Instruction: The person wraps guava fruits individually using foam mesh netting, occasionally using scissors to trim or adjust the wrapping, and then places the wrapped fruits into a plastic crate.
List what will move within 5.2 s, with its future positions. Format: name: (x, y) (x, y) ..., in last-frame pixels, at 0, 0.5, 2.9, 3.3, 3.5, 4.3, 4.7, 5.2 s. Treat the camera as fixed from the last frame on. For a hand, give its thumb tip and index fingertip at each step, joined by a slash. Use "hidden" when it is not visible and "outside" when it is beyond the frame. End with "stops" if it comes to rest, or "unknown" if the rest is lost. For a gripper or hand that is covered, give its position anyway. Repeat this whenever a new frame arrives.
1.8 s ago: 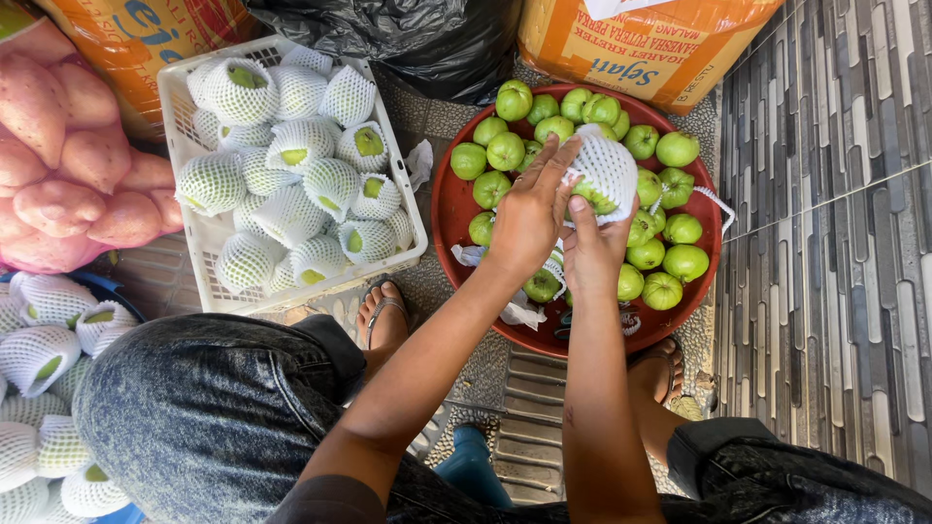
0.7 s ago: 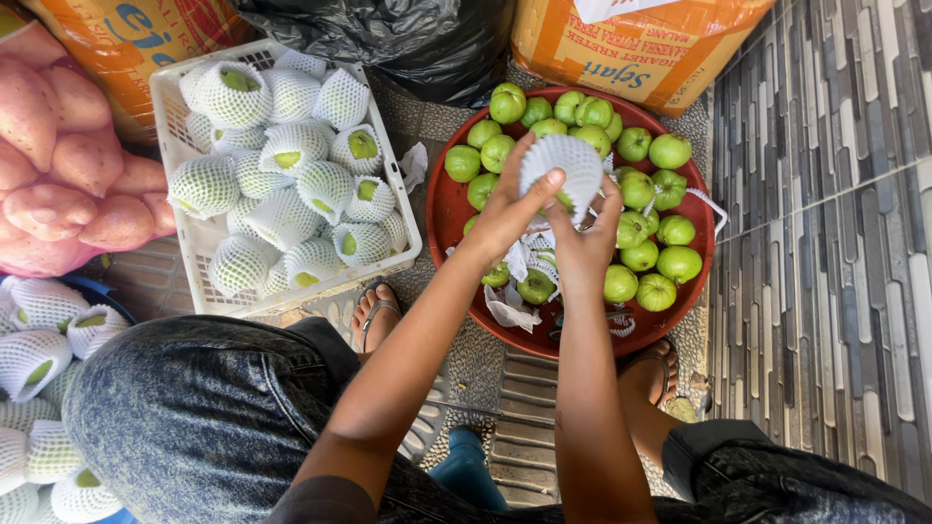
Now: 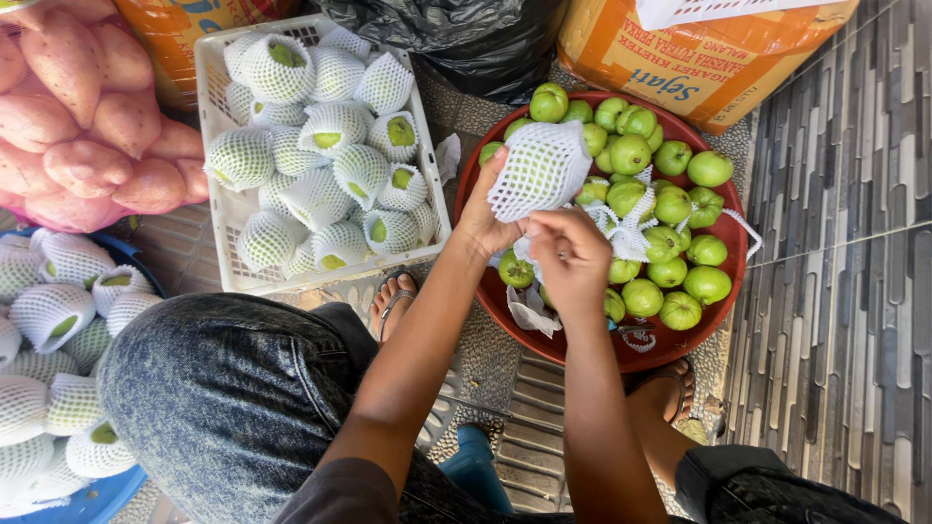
guava in white foam net: (540, 169) (372, 125) (276, 161) stops
green guava: hidden hidden (662, 188) (618, 249) (594, 258) (623, 289) (585, 300) (588, 277)
white foam net sleeve: hidden hidden hidden (584, 215) (566, 241) (632, 234) (587, 268) (560, 224)
left hand: (507, 144)/(544, 158) (350, 126)/(373, 124) unknown
right hand: (540, 223)/(539, 209) (663, 201)/(660, 194) (706, 181)/(685, 153) (617, 242)/(629, 192) (569, 257)/(589, 218) (639, 265)/(628, 257) (607, 273)/(578, 264) (592, 251)/(600, 255)

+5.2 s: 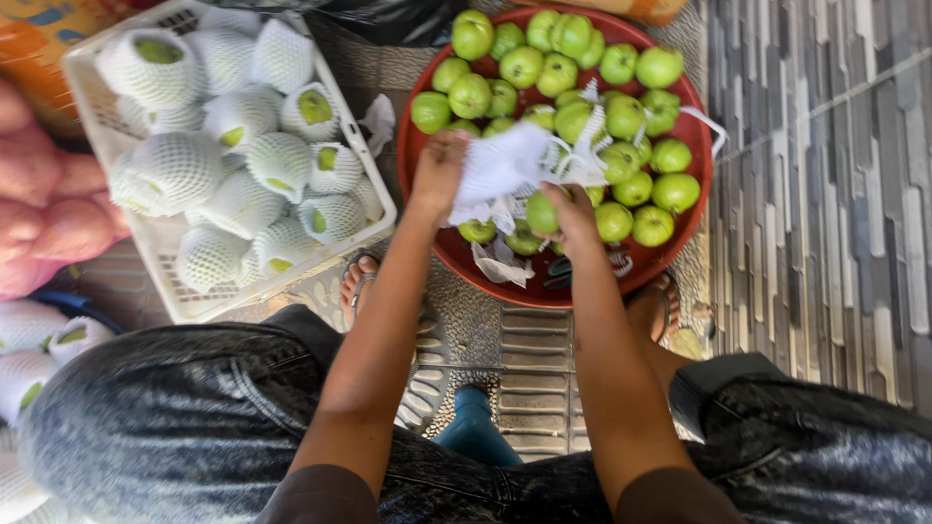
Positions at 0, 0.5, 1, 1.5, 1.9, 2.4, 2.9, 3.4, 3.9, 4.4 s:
green guava: (546, 213) (565, 208) (565, 208) (565, 208) (565, 208) (565, 208) (565, 208) (565, 208) (565, 208) hidden
green guava: (674, 192) (671, 182) (671, 186) (619, 168) (513, 195) (468, 174) (483, 171) (506, 167) (532, 162) (578, 177)
white foam net sleeve: (502, 164) (472, 180) (498, 229) (516, 96) (516, 96) (516, 96) (516, 96) (516, 96) (516, 96) (520, 85)
blue and black scissors: (565, 271) (565, 271) (565, 271) (565, 271) (572, 258) (530, 241) (514, 221) (608, 192) (676, 208) (678, 213)
left hand: (461, 135)/(469, 140) (450, 156)/(450, 162) (490, 195)/(496, 198) (579, 143)/(552, 137) (488, 171)/(517, 183) (471, 145)/(467, 149) (496, 146)/(488, 141) (503, 149)/(490, 149) (508, 147)/(506, 156) (530, 109)/(502, 97)
right hand: (545, 185)/(555, 187) (645, 200)/(678, 178) (663, 203)/(690, 178) (629, 174)/(633, 156) (561, 257)/(568, 268) (518, 232)/(527, 238) (499, 224)/(516, 247) (596, 199)/(600, 228) (680, 222)/(685, 224) (615, 175)/(572, 175)

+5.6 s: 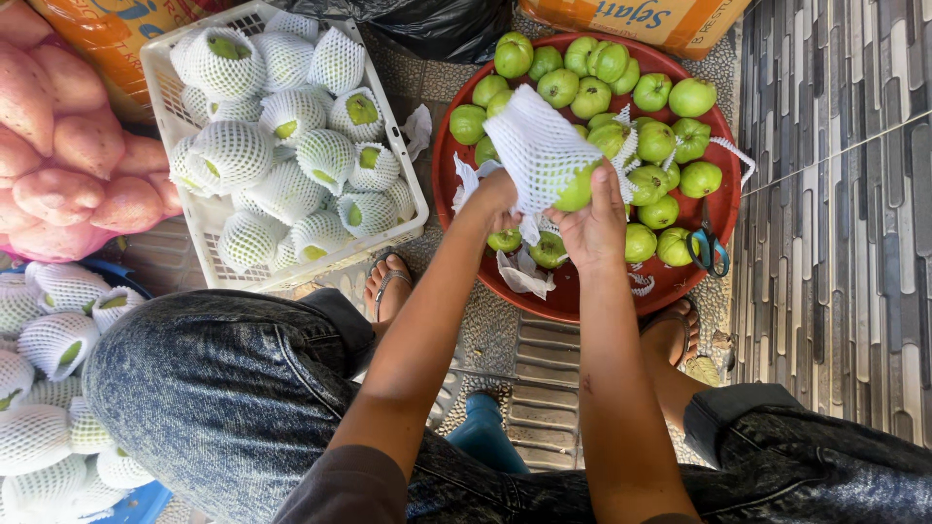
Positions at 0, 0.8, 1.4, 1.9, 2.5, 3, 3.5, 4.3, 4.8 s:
green guava: (572, 179) (573, 166) (576, 171) (553, 198) (589, 166) (622, 138) (613, 144) (643, 135) (653, 142)
white foam net sleeve: (539, 146) (548, 106) (576, 154) (524, 161) (574, 138) (623, 115) (610, 127) (642, 142) (650, 149)
left hand: (535, 170)/(539, 185) (579, 142)/(575, 137) (580, 149)/(574, 135) (574, 152)/(578, 151) (630, 199)/(636, 186) (585, 160)/(582, 105) (581, 155)/(592, 127) (600, 167)/(618, 137) (593, 184)/(622, 156)
right hand: (604, 170)/(595, 153) (565, 189)/(594, 138) (565, 203)/(596, 132) (578, 187)/(578, 151) (594, 178)/(591, 154) (627, 149)/(612, 123) (584, 169)/(633, 141) (588, 167)/(622, 136) (581, 165)/(603, 134)

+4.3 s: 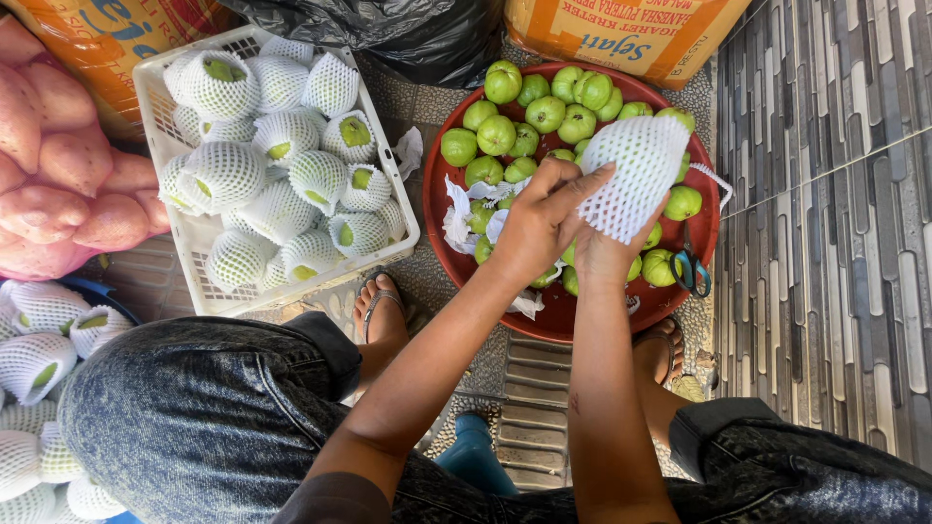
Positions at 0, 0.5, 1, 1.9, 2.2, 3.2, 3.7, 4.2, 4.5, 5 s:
green guava: (632, 166) (642, 173) (557, 197) (542, 187) (527, 160) (508, 154) (495, 151) (509, 172) (477, 139) (497, 151)
white foam net sleeve: (632, 175) (639, 181) (561, 205) (547, 187) (532, 160) (515, 154) (499, 151) (515, 172) (482, 139) (504, 151)
blue and black scissors: (689, 262) (689, 262) (689, 262) (697, 261) (690, 237) (550, 222) (547, 232) (552, 221) (557, 244) (539, 233)
left hand: (592, 198)/(610, 170) (585, 213)/(613, 188) (546, 145)/(565, 178) (528, 157)/(529, 177) (513, 132)/(513, 151) (506, 138)/(500, 131) (493, 137)/(484, 134) (515, 163)/(496, 140) (473, 122)/(465, 124) (497, 136)/(489, 133)
right hand: (579, 195)/(612, 166) (573, 193)/(593, 164) (581, 210)/(593, 185) (686, 283)/(702, 291) (668, 250)/(678, 255) (552, 264)/(535, 235) (552, 253)/(536, 252) (548, 226)/(544, 242) (560, 253)/(542, 256) (531, 239)/(529, 252)

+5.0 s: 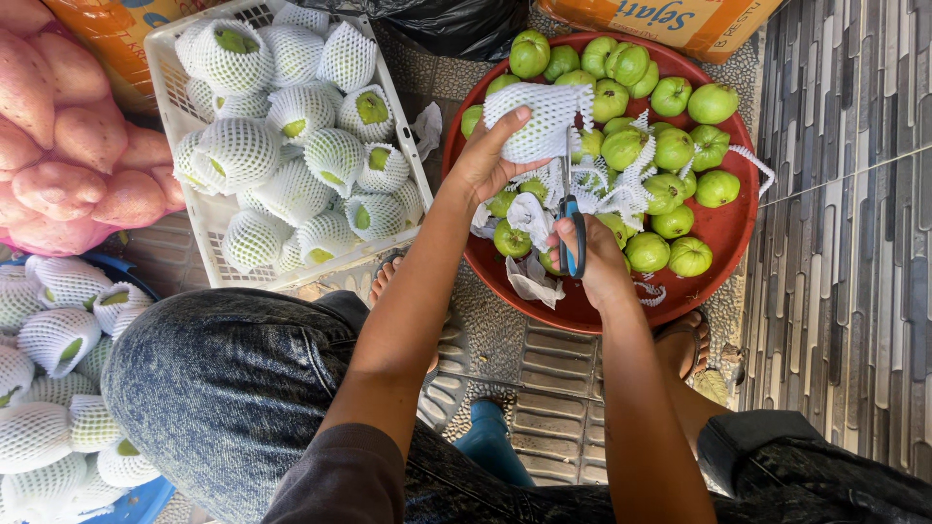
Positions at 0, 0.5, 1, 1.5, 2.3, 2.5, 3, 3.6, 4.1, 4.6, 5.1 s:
green guava: (527, 122) (525, 120) (540, 134) (550, 147) (464, 107) (344, 66) (291, 51) stops
white foam net sleeve: (534, 122) (530, 119) (542, 134) (552, 147) (466, 106) (345, 66) (290, 50) stops
white foam net sleeve: hidden hidden hidden hidden hidden hidden outside (554, 43) (575, 216) (537, 220) (516, 217)
blue and black scissors: (568, 210) (564, 216) (579, 206) (581, 203) (667, 202) (722, 241) (710, 251) (715, 241) stops
left hand: (529, 105)/(518, 103) (509, 97)/(523, 112) (522, 90)/(544, 130) (538, 103)/(550, 142) (428, 79)/(455, 92) (309, 55)/(341, 58) outside outside (553, 192)/(560, 183) (516, 185)/(523, 194) (502, 178)/(499, 188)
right hand: (560, 216)/(556, 229) (557, 226)/(551, 235) (563, 214)/(569, 234) (572, 206)/(561, 221) (651, 201)/(661, 222) (714, 228)/(739, 261) (702, 251)/(729, 273) (676, 142)/(716, 97) (575, 179)/(572, 175) (560, 179)/(551, 191) (575, 238)/(623, 216)

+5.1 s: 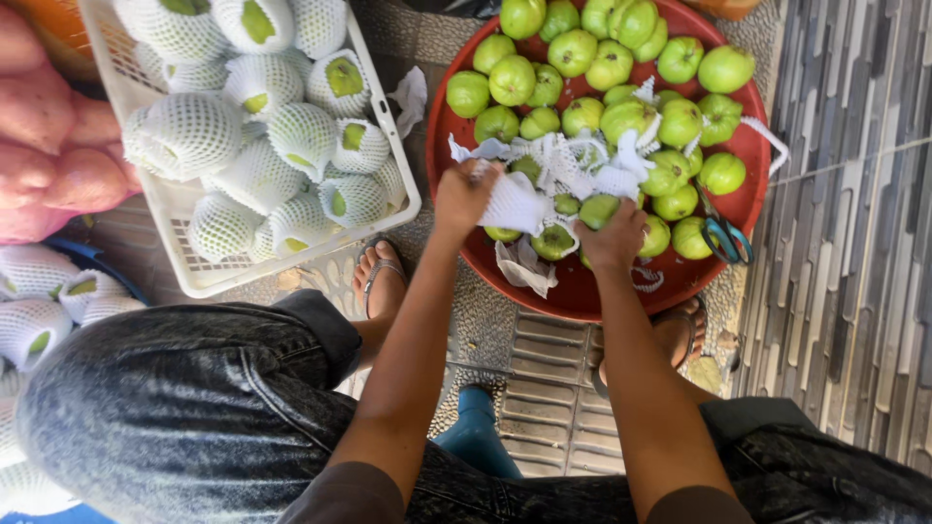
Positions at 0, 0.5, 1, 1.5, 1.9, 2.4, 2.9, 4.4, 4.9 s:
green guava: (600, 214) (579, 185) (557, 195) (569, 180) (594, 160) (605, 163) (578, 179) (588, 162) (590, 159)
white foam net sleeve: (513, 202) (652, 262) (551, 146) (549, 137) (565, 139) (588, 128) (572, 160) (593, 148) (591, 148)
left hand: (497, 161)/(495, 171) (643, 222)/(642, 216) (540, 141)/(541, 143) (529, 156)/(541, 159) (540, 164)/(543, 152) (572, 143)/(583, 125) (574, 150)/(576, 144) (573, 148)/(570, 110) (574, 147)/(566, 104)
right hand: (575, 221)/(626, 197) (602, 182)/(585, 163) (582, 201)/(586, 149) (571, 196)/(595, 147) (588, 171)/(627, 144) (612, 178)/(637, 121) (547, 191)/(593, 139) (584, 167)/(639, 113) (591, 159)/(628, 136)

